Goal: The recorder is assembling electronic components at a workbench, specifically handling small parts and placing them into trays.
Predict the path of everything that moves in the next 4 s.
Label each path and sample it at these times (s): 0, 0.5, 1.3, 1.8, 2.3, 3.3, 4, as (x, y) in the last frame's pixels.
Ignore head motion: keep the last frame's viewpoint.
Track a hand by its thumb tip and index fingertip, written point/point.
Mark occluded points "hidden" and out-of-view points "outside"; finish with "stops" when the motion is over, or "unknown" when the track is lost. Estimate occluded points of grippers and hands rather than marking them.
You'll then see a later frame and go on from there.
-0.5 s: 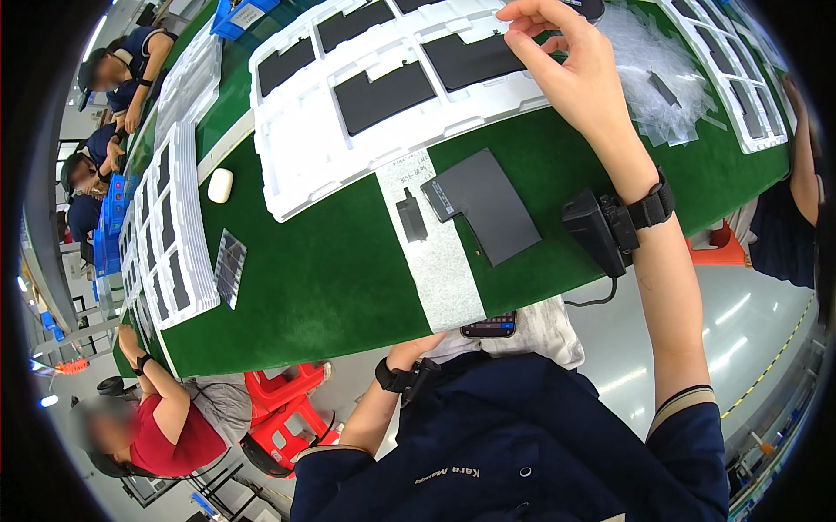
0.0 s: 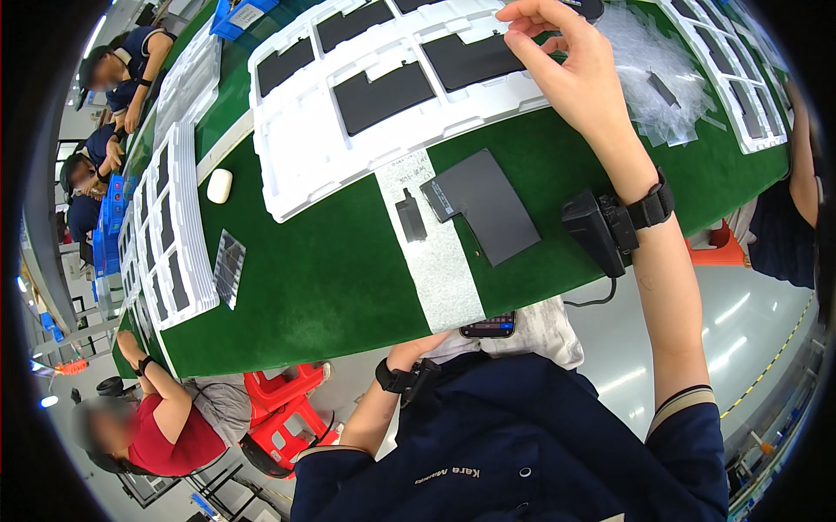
left hand: (456, 315)/(450, 298) (454, 314)/(450, 297) (451, 312)/(448, 297) (451, 312)/(448, 297) (453, 314)/(448, 296) (451, 312)/(448, 297) (463, 333)/(459, 309)

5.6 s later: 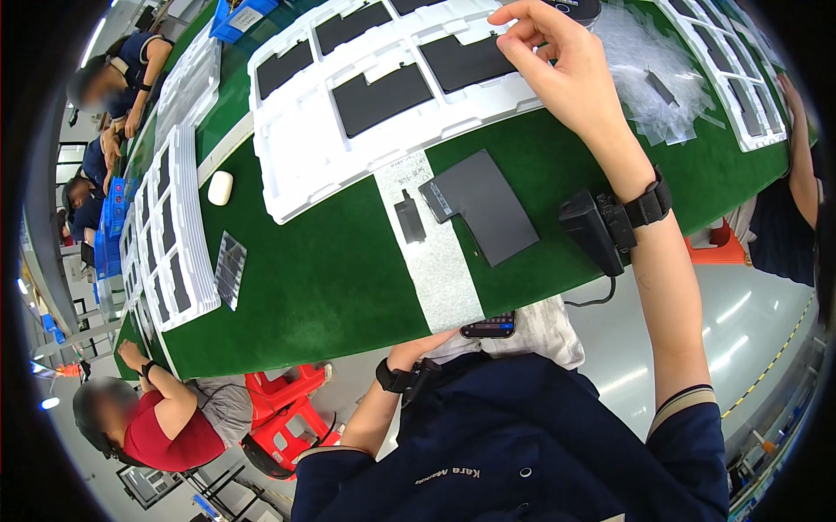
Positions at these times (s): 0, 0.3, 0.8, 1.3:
left hand: (457, 317)/(453, 299) (459, 320)/(454, 303) (457, 320)/(452, 302) (456, 288)/(483, 284)

